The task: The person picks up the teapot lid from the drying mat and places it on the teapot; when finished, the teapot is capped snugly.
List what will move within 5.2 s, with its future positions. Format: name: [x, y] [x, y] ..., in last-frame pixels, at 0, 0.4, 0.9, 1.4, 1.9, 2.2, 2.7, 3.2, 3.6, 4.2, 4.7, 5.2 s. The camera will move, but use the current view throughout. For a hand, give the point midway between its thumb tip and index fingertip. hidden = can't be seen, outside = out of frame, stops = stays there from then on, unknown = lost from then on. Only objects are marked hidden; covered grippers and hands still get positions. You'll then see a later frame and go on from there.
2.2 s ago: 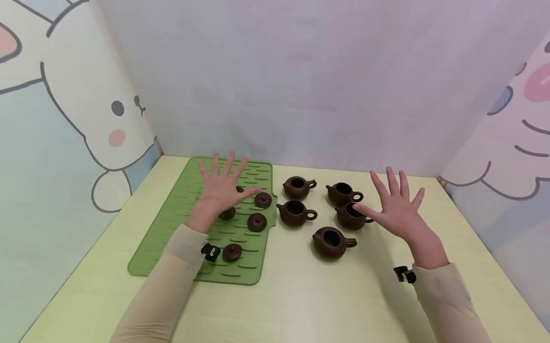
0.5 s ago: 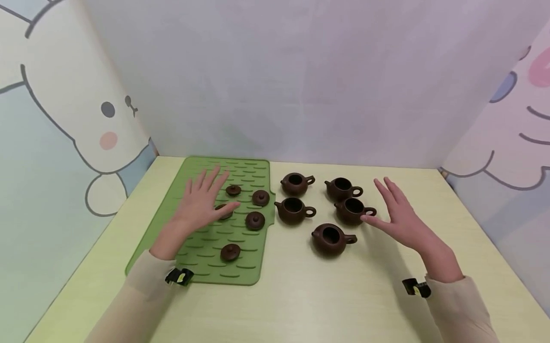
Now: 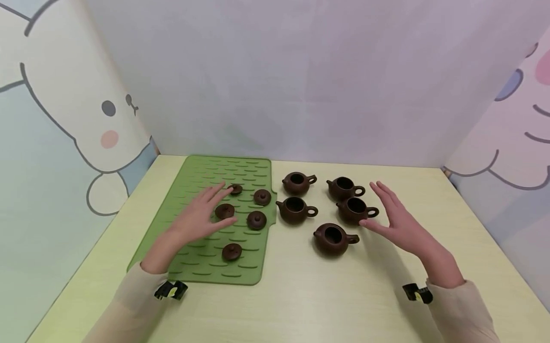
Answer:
dark brown clay teapot lid: [232, 252] [232, 252] [232, 252] [232, 252] [232, 252] [232, 252] [233, 252] [236, 250] [242, 244] [254, 239] [269, 235] [287, 231]
left hand: [232, 205] [230, 213] [231, 229] [230, 245] [231, 250] [231, 250] [231, 251] [236, 249] [241, 244] [252, 237] [268, 233] [287, 229]
right hand: [370, 204] [366, 208] [363, 217] [357, 228] [356, 236] stops

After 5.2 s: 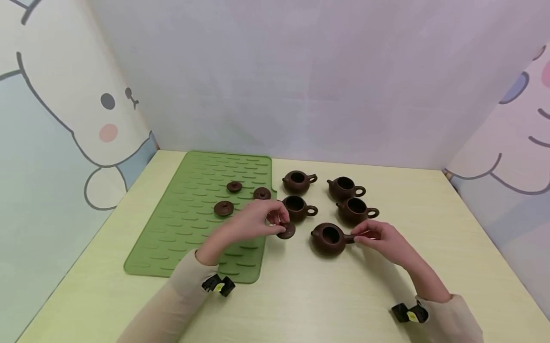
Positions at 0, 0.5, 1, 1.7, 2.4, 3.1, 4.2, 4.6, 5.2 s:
dark brown clay teapot lid: [286, 231] [308, 230] [327, 232] stops
left hand: [286, 229] [308, 227] [327, 229] [335, 234] [335, 234] [330, 230] [294, 209] [281, 206] [269, 207]
right hand: [357, 240] [357, 241] [356, 241] [356, 241] [356, 242] [357, 240] [365, 236] [367, 233] [370, 226]

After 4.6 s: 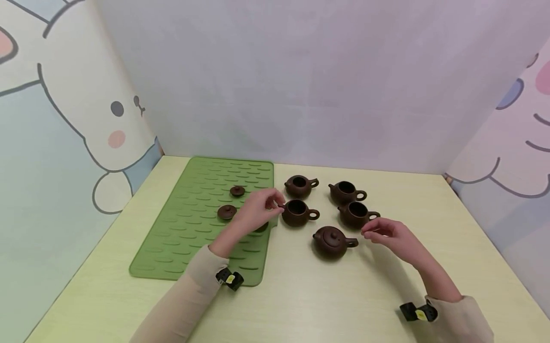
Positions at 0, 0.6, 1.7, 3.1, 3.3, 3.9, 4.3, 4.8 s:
dark brown clay teapot lid: [261, 227] [261, 227] [261, 227] [260, 223] [260, 223] [264, 214] [274, 208] [296, 205]
left hand: [284, 208] [272, 210] [263, 218] [260, 220] [260, 219] [263, 211] [274, 205] [296, 201]
right hand: [368, 236] [371, 229] [379, 212] [371, 214] stops

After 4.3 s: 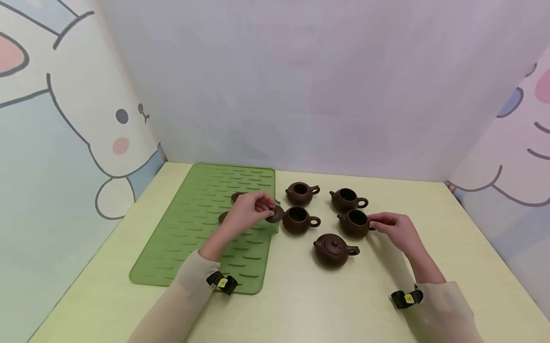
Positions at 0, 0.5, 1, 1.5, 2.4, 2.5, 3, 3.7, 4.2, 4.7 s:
dark brown clay teapot lid: [275, 214] [297, 211] [322, 210] [340, 210] [358, 214] [358, 214] [358, 217] stops
left hand: [274, 211] [296, 207] [322, 206] [342, 207] [361, 211] [361, 211] [361, 214] [355, 214] [342, 213] [322, 210]

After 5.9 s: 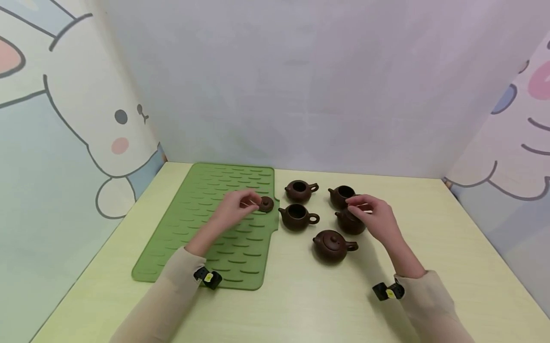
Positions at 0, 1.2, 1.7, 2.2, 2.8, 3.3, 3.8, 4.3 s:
dark brown clay teapot lid: [227, 217] [227, 217] [228, 218] [228, 219] [229, 218] [237, 214] [249, 210] [261, 205]
left hand: [259, 206] [230, 210] [228, 214] [227, 215] [227, 214] [235, 211] [247, 207] [261, 203]
right hand: [351, 206] [332, 211] [327, 213] [321, 216] [320, 217] [318, 218] stops

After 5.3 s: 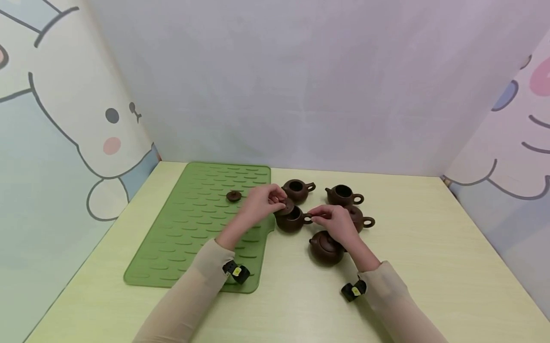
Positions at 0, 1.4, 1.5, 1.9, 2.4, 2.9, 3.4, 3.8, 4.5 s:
left hand: [285, 204] [294, 210] [294, 210] [293, 207] [287, 204] [280, 200] [275, 200] [271, 200] [266, 200]
right hand: [311, 219] [311, 219] [311, 219] [312, 218] [314, 216] [317, 215] [323, 211] [329, 208] [343, 201]

